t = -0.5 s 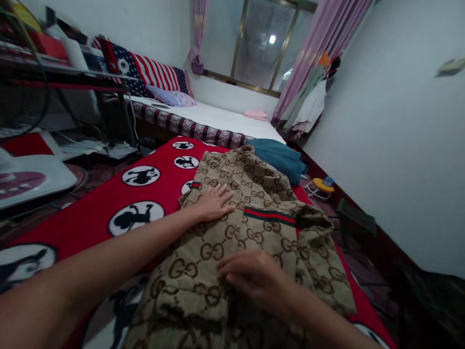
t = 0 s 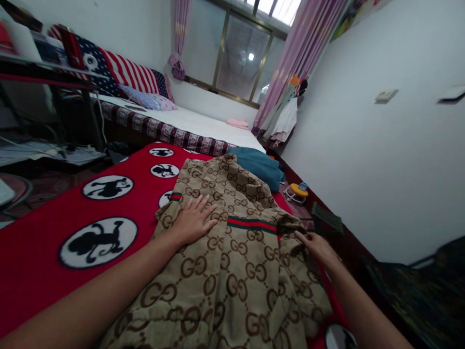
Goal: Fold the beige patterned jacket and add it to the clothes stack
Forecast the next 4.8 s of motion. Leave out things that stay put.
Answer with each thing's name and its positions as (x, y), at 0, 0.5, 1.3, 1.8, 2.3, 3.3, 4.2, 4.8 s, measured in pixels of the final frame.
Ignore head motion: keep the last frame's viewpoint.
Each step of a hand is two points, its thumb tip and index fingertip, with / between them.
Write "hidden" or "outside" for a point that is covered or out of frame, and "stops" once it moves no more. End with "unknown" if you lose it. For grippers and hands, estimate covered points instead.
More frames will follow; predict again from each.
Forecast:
beige patterned jacket: (232, 244) (225, 242) (213, 255) (215, 251) (202, 241) (207, 221) stops
left hand: (215, 221)/(216, 205) (218, 225)/(231, 217) (213, 223)/(229, 216) (221, 197)/(224, 199) (199, 174)/(204, 175) (224, 226)/(230, 216) (227, 232)/(232, 216) (206, 203)/(208, 194)
right hand: (296, 234)/(299, 240) (309, 177)/(311, 173) (293, 285)/(288, 277) outside/(279, 318) outside/(249, 323) (243, 174)/(240, 172) (214, 180)/(205, 166) (270, 129)/(260, 116)

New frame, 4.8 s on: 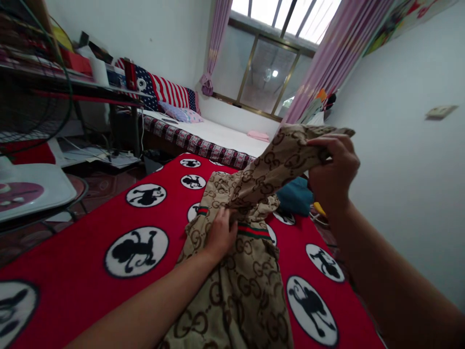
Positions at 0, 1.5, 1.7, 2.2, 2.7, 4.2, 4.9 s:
beige patterned jacket: (236, 247) (240, 244) (239, 240) (236, 236) (236, 237) (231, 284) (237, 293)
left hand: (234, 221)/(236, 212) (234, 228)/(240, 212) (233, 229)/(235, 227) (227, 224)/(231, 215) (237, 222)/(233, 222) (233, 222)/(232, 211) (229, 255)/(223, 262)
right hand: (318, 155)/(308, 141) (279, 194)/(281, 202) (271, 193)/(273, 196) (261, 179)/(260, 181) unknown

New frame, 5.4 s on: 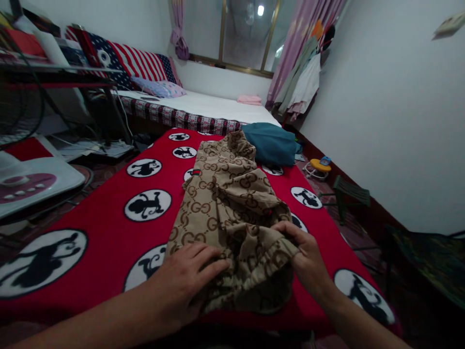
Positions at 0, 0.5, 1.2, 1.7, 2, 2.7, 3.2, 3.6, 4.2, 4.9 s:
beige patterned jacket: (229, 213) (228, 213) (225, 206) (227, 208) (226, 210) (217, 215) (224, 206) (228, 199) (227, 192) (226, 199)
left hand: (199, 295)/(230, 266) (208, 263)/(219, 269) (214, 192)/(224, 197) (239, 193)/(239, 178) (239, 197)/(237, 176) (230, 164)/(236, 162) (243, 183)/(242, 173) (241, 189)/(238, 175) (223, 174)/(225, 172) (221, 175)/(224, 169)
right hand: (273, 244)/(269, 242) (239, 327)/(216, 281) (264, 294)/(249, 264) (248, 179)/(253, 169) (246, 178)/(247, 165) (236, 197)/(238, 180) (228, 252)/(217, 228) (249, 168)/(248, 166) (245, 148)/(250, 146) (248, 177)/(242, 168)

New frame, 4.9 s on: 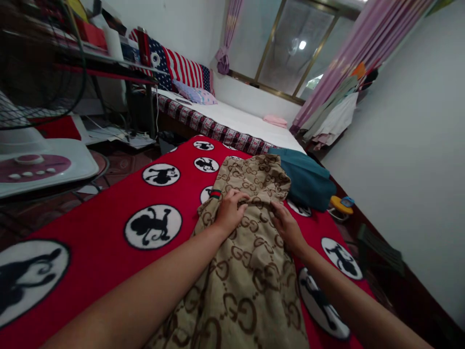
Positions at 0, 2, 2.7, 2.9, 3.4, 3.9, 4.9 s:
beige patterned jacket: (243, 238) (257, 204) (264, 226) (261, 215) (249, 225) stops
left hand: (245, 206)/(250, 200) (243, 178)/(234, 172) (247, 182)/(255, 169) (244, 185)/(249, 177) (262, 204)/(263, 190) (261, 202)/(258, 185) (258, 199)/(255, 184)
right hand: (275, 216)/(270, 202) (288, 203)/(287, 194) (303, 210)/(301, 196) (299, 216)/(294, 204) (262, 202)/(266, 192) stops

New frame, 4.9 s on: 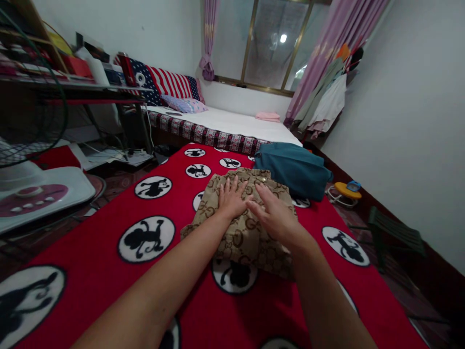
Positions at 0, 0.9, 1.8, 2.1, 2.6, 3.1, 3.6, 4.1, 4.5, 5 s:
beige patterned jacket: (241, 221) (243, 219) (246, 184) (260, 204) (273, 224) (273, 226) (272, 229) (271, 232) (270, 235) (269, 229)
left hand: (249, 196)/(246, 182) (223, 221)/(228, 213) (184, 189)/(186, 183) (169, 184)/(172, 181) (181, 190)/(182, 184) (215, 177)/(220, 182) (248, 203)/(247, 202) (246, 185)/(244, 188) (244, 181)/(239, 185) (219, 187)/(220, 186)
right hand: (249, 203)/(253, 187) (243, 216)/(240, 210) (252, 184)/(250, 171) unknown

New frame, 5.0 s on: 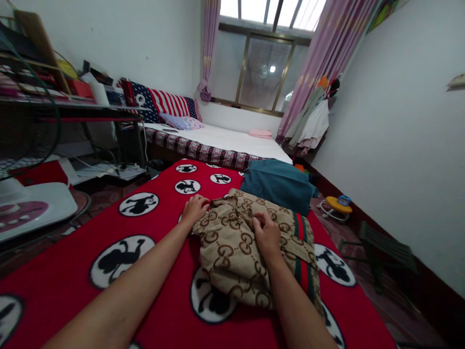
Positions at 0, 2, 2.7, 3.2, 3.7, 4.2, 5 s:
beige patterned jacket: (256, 247) (274, 177) (262, 174) (252, 171) (156, 193) (188, 214) (174, 176)
stack of folded clothes with teal garment: (279, 185) (275, 205) hidden hidden (204, 178) (205, 185) (211, 176)
left hand: (207, 203)/(209, 201) (208, 205)/(211, 207) (208, 205)/(212, 207) (202, 190)/(192, 182) (190, 183)/(180, 176) (186, 187)/(170, 180) (177, 176)/(178, 161)
right hand: (256, 219)/(254, 217) (302, 181)/(300, 186) unknown

